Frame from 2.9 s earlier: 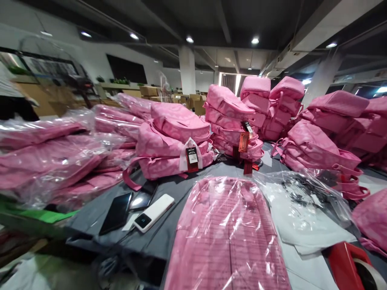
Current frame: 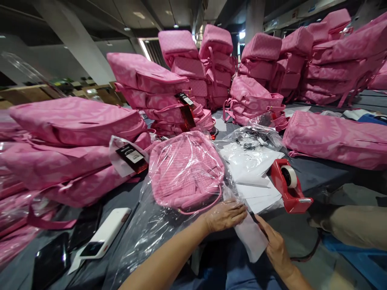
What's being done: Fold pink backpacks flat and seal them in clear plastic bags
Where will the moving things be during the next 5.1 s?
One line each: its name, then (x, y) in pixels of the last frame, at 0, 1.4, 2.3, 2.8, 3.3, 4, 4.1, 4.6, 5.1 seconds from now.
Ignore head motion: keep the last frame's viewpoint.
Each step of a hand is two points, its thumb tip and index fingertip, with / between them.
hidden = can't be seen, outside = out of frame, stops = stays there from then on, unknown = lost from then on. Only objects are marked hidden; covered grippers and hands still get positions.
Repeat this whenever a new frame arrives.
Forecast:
pink backpack: (186, 172) (182, 173) (183, 181) (183, 181) (183, 181) (183, 181) (183, 181) (184, 183) (189, 179)
clear plastic bag: (175, 197) (190, 192) (192, 201) (192, 202) (193, 202) (188, 195) (188, 192) (186, 191) (191, 185)
hang tag in white sleeve: (249, 232) (223, 175) hidden hidden hidden hidden hidden hidden hidden
left hand: (239, 219)/(246, 214) (230, 173)/(228, 166) outside/(138, 284) outside/(142, 279) (120, 266)/(133, 269) (110, 285)/(128, 271) (109, 269)/(126, 268) (180, 232)/(170, 227) (176, 211)/(173, 220)
right hand: (261, 235)/(252, 220) (247, 201)/(244, 193) (266, 209)/(270, 210) (265, 203)/(267, 205) (258, 200)/(261, 203) (261, 197)/(258, 196) (251, 188)/(253, 187) (247, 186)/(251, 186) (243, 179)/(249, 182)

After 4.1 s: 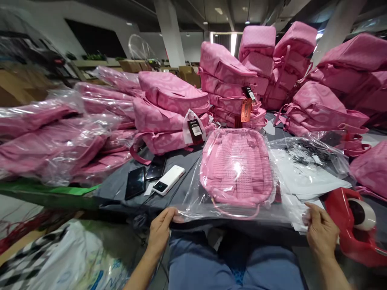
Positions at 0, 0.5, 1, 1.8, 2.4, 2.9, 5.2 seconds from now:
left hand: (173, 209)/(178, 214) (227, 210)/(220, 202) (226, 191)/(221, 197) (230, 194)/(219, 199) (229, 193)/(220, 200) (226, 191)/(220, 197) (209, 188)/(208, 190)
right hand: (311, 206)/(306, 206) (306, 203)/(304, 204) (300, 193)/(299, 199) (376, 231)/(374, 245) (313, 237)/(315, 251) (249, 195)/(255, 192) (306, 232)/(313, 250)

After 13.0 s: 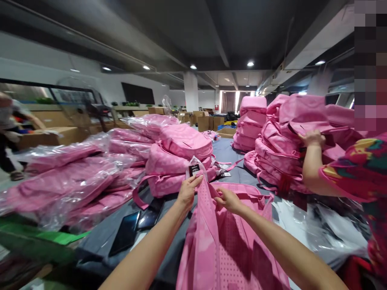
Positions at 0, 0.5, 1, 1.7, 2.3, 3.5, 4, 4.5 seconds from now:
pink backpack: (233, 242) (233, 248) (232, 241) (227, 247) (228, 245) (231, 265) (234, 266) (235, 251)
left hand: (205, 177)/(206, 177) (229, 193)/(230, 184) (255, 202)/(258, 206) (252, 201)/(256, 193) (243, 287)/outside (219, 215)/(219, 209) (236, 211)/(230, 196) (240, 222)/(235, 201)
right hand: (214, 203)/(208, 201) (266, 202)/(269, 206) (255, 198)/(259, 198) (253, 183)/(257, 180) (236, 192)/(238, 183) (241, 214)/(240, 208) (238, 197)/(240, 197) (249, 196)/(247, 190)

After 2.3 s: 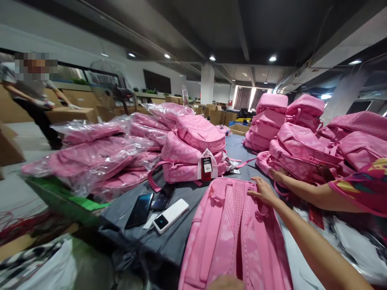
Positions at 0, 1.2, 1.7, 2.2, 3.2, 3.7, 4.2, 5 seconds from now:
pink backpack: (236, 242) (236, 261) (237, 262) (239, 248) (238, 238) (235, 237) (235, 233) (236, 266)
left hand: (250, 286)/outside (227, 210)/(228, 204) (244, 210)/(239, 194) (247, 221)/(243, 200) (240, 204)/(239, 193) (248, 241)/(248, 240) unknown
right hand: (247, 191)/(249, 183) (250, 214)/(249, 207) (247, 196)/(248, 196) (258, 197)/(256, 190) (229, 198)/(226, 188) (234, 227)/(230, 215) (229, 274)/(224, 269) (232, 248)/(227, 236)

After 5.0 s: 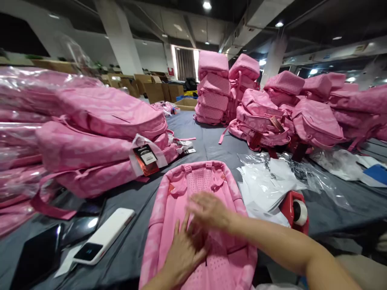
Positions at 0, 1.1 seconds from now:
pink backpack: (200, 238) (198, 217)
right hand: (193, 226)/(185, 219) (282, 120)/(280, 121)

